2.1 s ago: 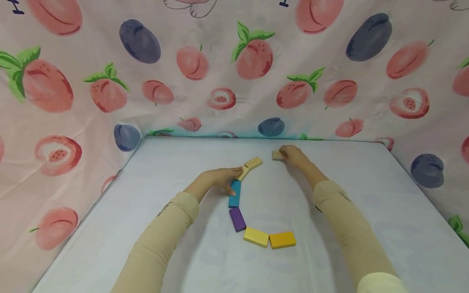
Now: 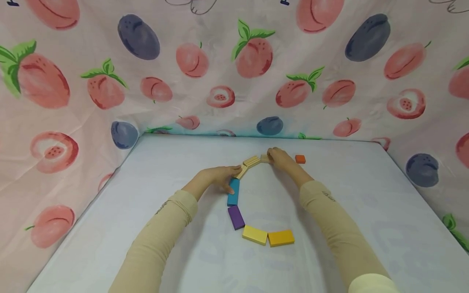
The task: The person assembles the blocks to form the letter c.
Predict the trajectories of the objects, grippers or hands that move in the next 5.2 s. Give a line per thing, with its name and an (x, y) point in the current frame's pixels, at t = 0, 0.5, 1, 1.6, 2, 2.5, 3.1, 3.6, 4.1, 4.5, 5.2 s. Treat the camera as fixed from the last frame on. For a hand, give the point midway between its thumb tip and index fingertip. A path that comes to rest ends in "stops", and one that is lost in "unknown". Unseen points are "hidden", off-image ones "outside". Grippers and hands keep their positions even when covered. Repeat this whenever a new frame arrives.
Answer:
right hand: (270, 159) (270, 158) (272, 158) (276, 155) (286, 152) (296, 155) (302, 156) (302, 158) (302, 161) (303, 160) (305, 156)

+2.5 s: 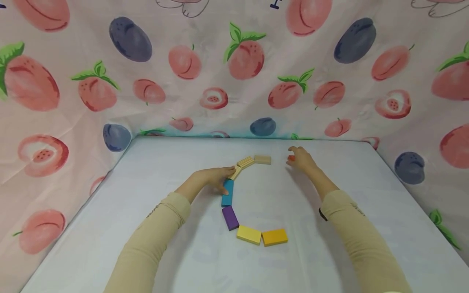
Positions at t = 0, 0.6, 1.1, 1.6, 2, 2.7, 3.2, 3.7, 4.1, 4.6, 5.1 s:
small red-orange block: (292, 159) (293, 159) (293, 158) (292, 158) (293, 158) (294, 155) (292, 157) (287, 158) (286, 167) (292, 174) (296, 183)
right hand: (289, 155) (294, 156) (295, 158) (295, 161) (295, 160) (297, 156) (295, 159) (290, 160) (288, 166) (293, 173) (294, 182)

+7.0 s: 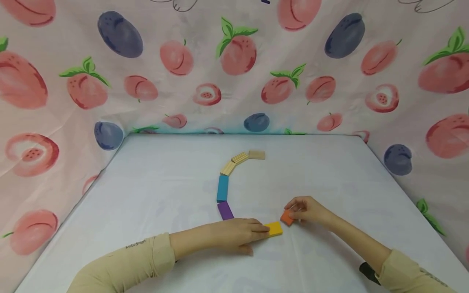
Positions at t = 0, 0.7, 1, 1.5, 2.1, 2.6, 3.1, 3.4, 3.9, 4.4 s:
right hand: (288, 212) (285, 216) (285, 217) (285, 217) (285, 218) (284, 219) (284, 216) (284, 214) (288, 204) (299, 173)

